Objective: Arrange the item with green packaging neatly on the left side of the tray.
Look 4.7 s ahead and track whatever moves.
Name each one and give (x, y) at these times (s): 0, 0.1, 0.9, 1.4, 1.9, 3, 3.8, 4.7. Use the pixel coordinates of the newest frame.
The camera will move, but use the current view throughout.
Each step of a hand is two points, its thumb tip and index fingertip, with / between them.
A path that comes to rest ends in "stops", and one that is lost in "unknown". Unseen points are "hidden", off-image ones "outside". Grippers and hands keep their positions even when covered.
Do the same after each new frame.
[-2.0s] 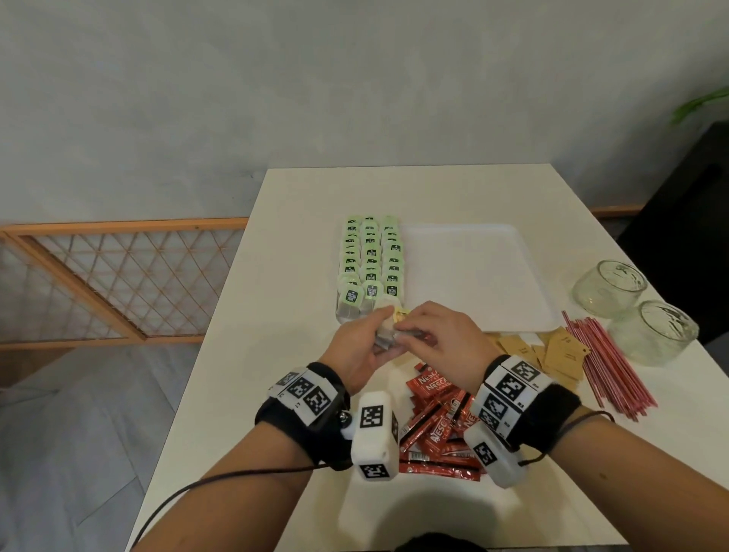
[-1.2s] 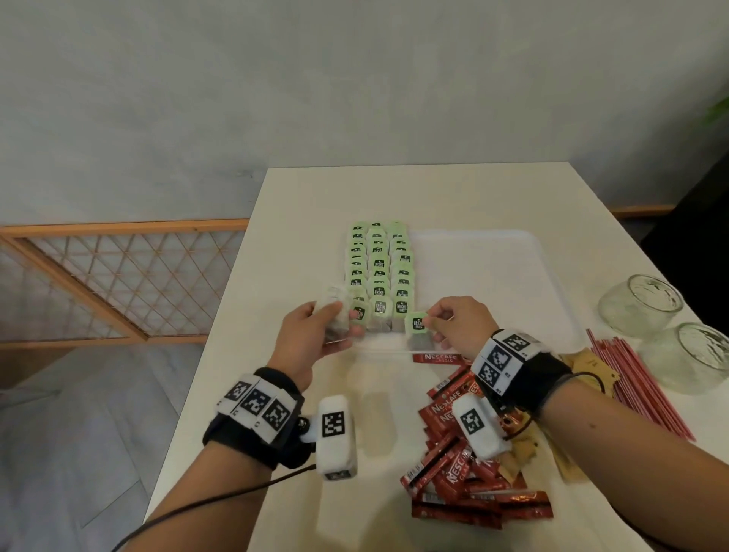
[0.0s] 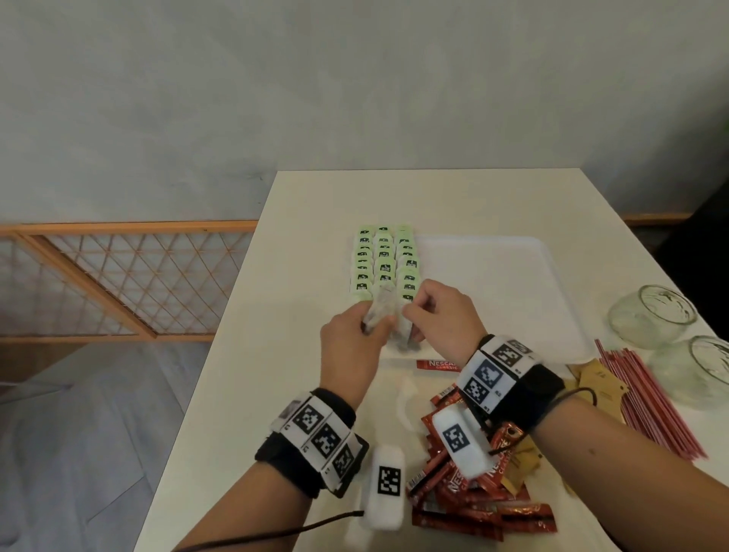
bunch of green tea bags: (379, 310) (384, 311) (319, 304) (349, 315) (356, 311) (323, 311) (378, 297) (393, 334)
green tea bag: hidden hidden hidden hidden (391, 302) (363, 331) hidden (362, 325)
left hand: (390, 316)/(386, 328) (399, 319)/(393, 333) (331, 305)/(338, 304) (359, 316)/(364, 322) (375, 316)/(371, 303) (335, 314)/(340, 311) (377, 289)/(387, 284) (361, 327)/(359, 311)
right hand: (406, 307)/(416, 314) (401, 305)/(409, 313) (398, 320)/(394, 319) (379, 302)/(378, 297) (404, 292)/(411, 305) (372, 333)/(380, 337) (376, 307)/(388, 317) (399, 336)/(405, 336)

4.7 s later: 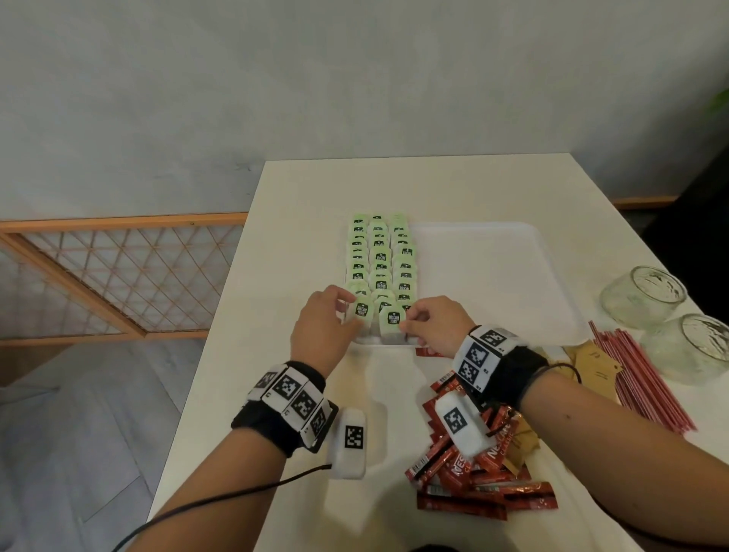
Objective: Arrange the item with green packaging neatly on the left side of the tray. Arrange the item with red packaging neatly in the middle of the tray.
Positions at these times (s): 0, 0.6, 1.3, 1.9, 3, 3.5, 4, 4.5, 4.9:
bunch of red Nescafe sticks: hidden hidden hidden hidden (463, 393) (473, 401) (465, 369) (459, 337) (422, 317)
left hand: (360, 316)/(357, 301) (368, 328)/(364, 319) (394, 326)/(394, 318) (477, 479)/(430, 426) (439, 388)/(433, 377) (475, 413)/(457, 388) (453, 383)/(459, 374) (497, 345)/(493, 356) (446, 308)/(443, 337)
right hand: (398, 324)/(404, 324) (405, 317)/(419, 311) (432, 310)/(437, 304) (526, 494)/(530, 464) (547, 463)/(550, 463) (504, 450)/(501, 423) (510, 427)/(511, 407) (481, 386)/(490, 369) (506, 336)/(510, 366)

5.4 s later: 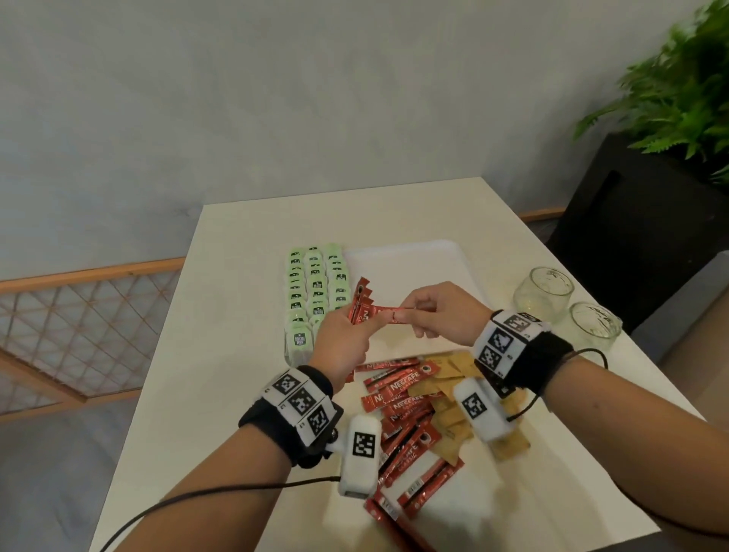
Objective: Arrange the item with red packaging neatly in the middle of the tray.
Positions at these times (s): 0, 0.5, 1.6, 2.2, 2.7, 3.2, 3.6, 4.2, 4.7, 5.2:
bunch of red Nescafe sticks: (360, 300) (315, 244) (327, 263) (309, 257) (331, 257) (357, 276) (351, 268) (341, 267) (314, 245) (311, 253)
red Nescafe stick: (390, 315) (370, 246) (362, 254) (353, 253) (362, 253) stops
red Nescafe stick: hidden hidden (343, 271) (324, 266) (347, 266) (378, 289) (383, 284) (374, 273) (375, 268) (363, 261)
left hand: (390, 311)/(373, 325) (326, 250)/(327, 258) (341, 264)/(340, 271) (317, 268)/(322, 266) (344, 261)/(346, 264) (375, 277)/(376, 292) (374, 272)/(372, 289) (354, 270)/(359, 278) (328, 246)/(331, 255) (324, 256)/(332, 263)
right hand: (393, 315)/(399, 322) (393, 248)/(393, 253) (385, 257)/(387, 252) (363, 256)/(354, 256) (356, 238)/(357, 256) (376, 265)/(377, 277) (377, 286)/(381, 294) (386, 267)/(390, 270) (391, 266)/(395, 268) (375, 255)/(393, 252)

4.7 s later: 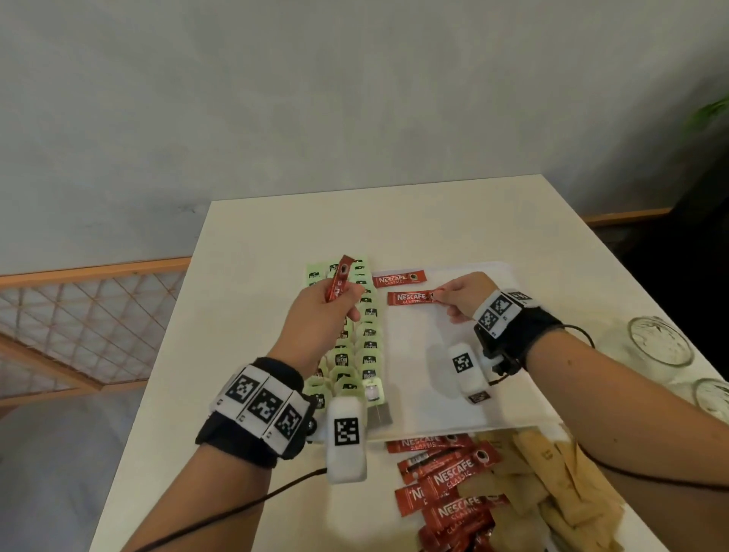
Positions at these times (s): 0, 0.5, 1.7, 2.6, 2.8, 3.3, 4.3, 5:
bunch of red Nescafe sticks: (339, 279) (335, 287) (380, 331) (332, 283) (326, 287) (328, 295) hidden hidden
red Nescafe stick: (412, 297) (397, 287) stops
red Nescafe stick: hidden hidden (429, 347) (424, 309) (408, 302) (401, 294) stops
red Nescafe stick: hidden hidden hidden hidden hidden hidden (417, 355) (413, 325)
left hand: (358, 282)/(362, 292) (352, 293)/(362, 302) (412, 341)/(412, 351) (354, 287)/(347, 304) (348, 289)/(341, 310) (348, 297)/(340, 316) (400, 354)/(401, 374) (382, 328)/(387, 337)
right hand: (433, 295)/(437, 297) (413, 279)/(435, 276) (444, 337)/(441, 335) (448, 307)/(448, 307) (428, 299)/(439, 296) (416, 291)/(434, 287) (457, 356)/(456, 365) (446, 326)/(440, 325)

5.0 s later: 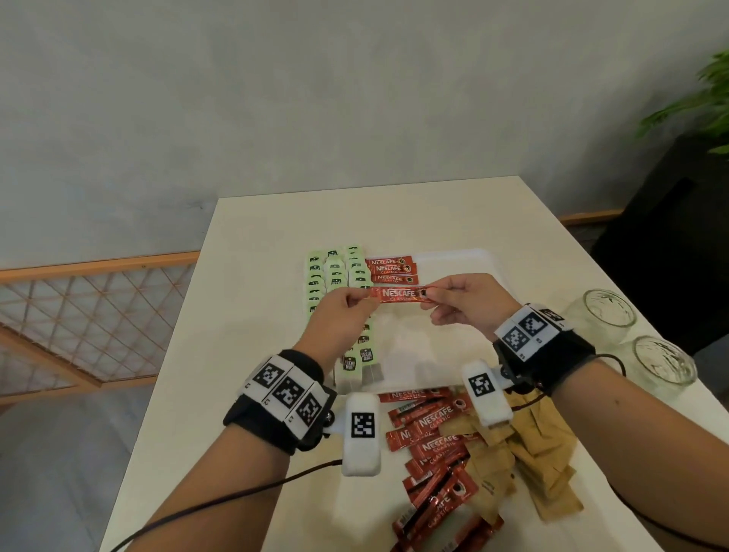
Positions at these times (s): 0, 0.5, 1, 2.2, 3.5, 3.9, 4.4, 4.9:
red Nescafe stick: (401, 294) (398, 292) (396, 279) (396, 279) (396, 279) (408, 281) (395, 280) (395, 280)
red Nescafe stick: hidden (332, 309) (350, 305) (395, 288) (403, 279) (403, 279) (404, 289) (401, 285)
left hand: (375, 292)/(378, 300) (330, 259)/(349, 258) (339, 259)/(363, 252) (390, 281)/(390, 288) (413, 297)/(396, 266) (384, 295)/(376, 264) (403, 306)/(399, 281) (398, 302)/(394, 276)
right hand: (429, 294)/(424, 294) (412, 288)/(429, 278) (408, 266)/(426, 262) (417, 286)/(418, 289) (408, 262)/(417, 265) (431, 276)/(432, 282) (418, 291)/(424, 294) (412, 283)/(421, 288)

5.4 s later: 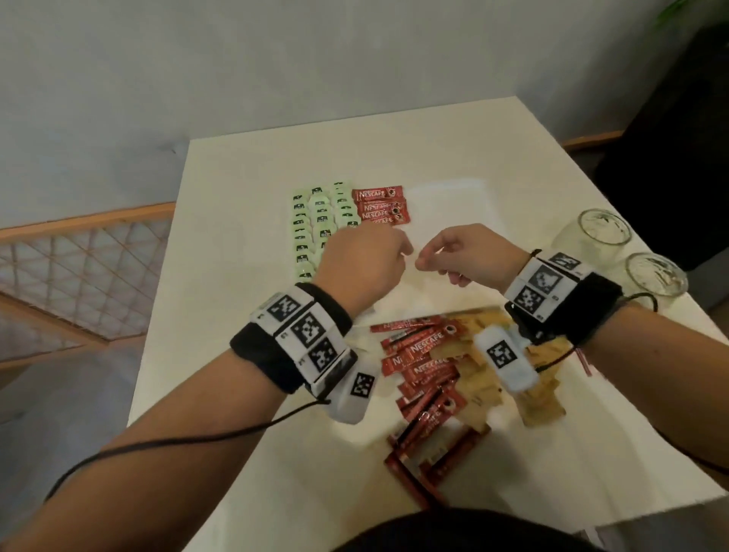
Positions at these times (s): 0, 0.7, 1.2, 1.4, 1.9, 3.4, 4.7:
handful of red Nescafe sticks: (424, 415) (441, 401) (445, 405) (437, 412) (433, 394) (333, 213) (359, 255)
red Nescafe stick: hidden hidden hidden hidden hidden (403, 241) (386, 223)
left hand: (403, 245)/(416, 239) (436, 415)/(422, 381) (419, 415)/(425, 414) (441, 513)/(430, 457) (400, 417)/(406, 411) (357, 209)/(359, 220) (385, 239)/(395, 247)
right hand: (416, 263)/(424, 262) (455, 466)/(452, 436) (456, 443)/(468, 427) (456, 443)/(473, 434) (464, 407)/(483, 406) (423, 233)/(426, 239) (419, 226)/(416, 232)

